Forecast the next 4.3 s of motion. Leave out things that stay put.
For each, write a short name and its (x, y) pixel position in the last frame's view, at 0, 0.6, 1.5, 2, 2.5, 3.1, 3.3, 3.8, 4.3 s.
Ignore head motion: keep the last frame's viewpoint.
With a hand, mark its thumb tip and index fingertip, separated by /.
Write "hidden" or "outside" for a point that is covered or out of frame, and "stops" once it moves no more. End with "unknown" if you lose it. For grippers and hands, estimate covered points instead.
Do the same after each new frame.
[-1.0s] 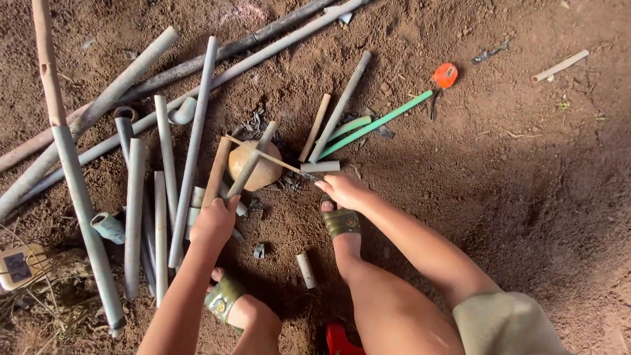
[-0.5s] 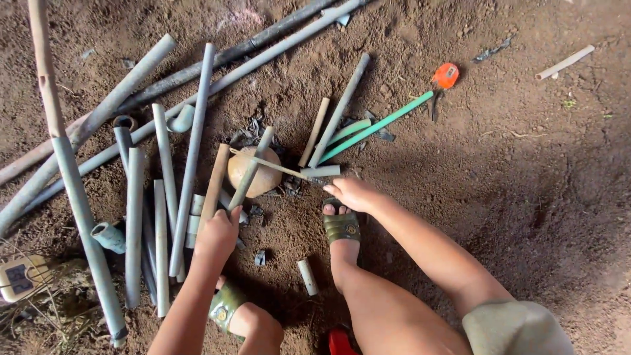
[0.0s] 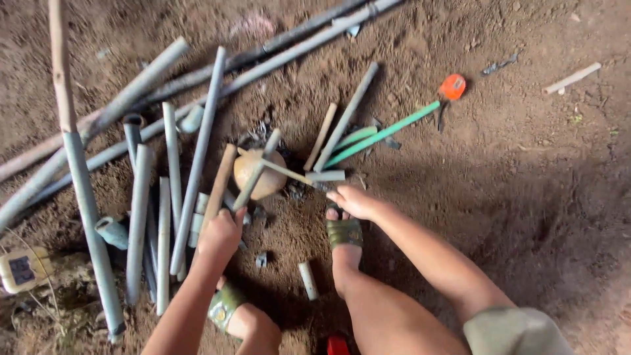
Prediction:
short grey-green PVC pipe: (256, 170) (255, 172) (257, 171) (257, 169) (259, 170) (256, 169) (256, 169) (263, 183) (288, 200)
small hand saw with black handle: (293, 175) (274, 168) (286, 170) (290, 172) (294, 176) (290, 176) (290, 178) (342, 198) (443, 223)
left hand: (243, 210)/(228, 225) (244, 210)/(229, 224) (248, 210)/(231, 225) (244, 209)/(229, 224) (253, 212)/(237, 227) (247, 212)/(232, 226) (244, 210)/(232, 228) (250, 229)/(228, 234) (274, 247)/(263, 248)
right hand: (328, 194)/(339, 210) (306, 184)/(320, 194) (323, 190)/(337, 201) (324, 193)/(339, 203) (329, 199)/(336, 209) (324, 198)/(337, 210) (323, 202)/(335, 212) (383, 223)/(387, 220) (466, 256)/(468, 258)

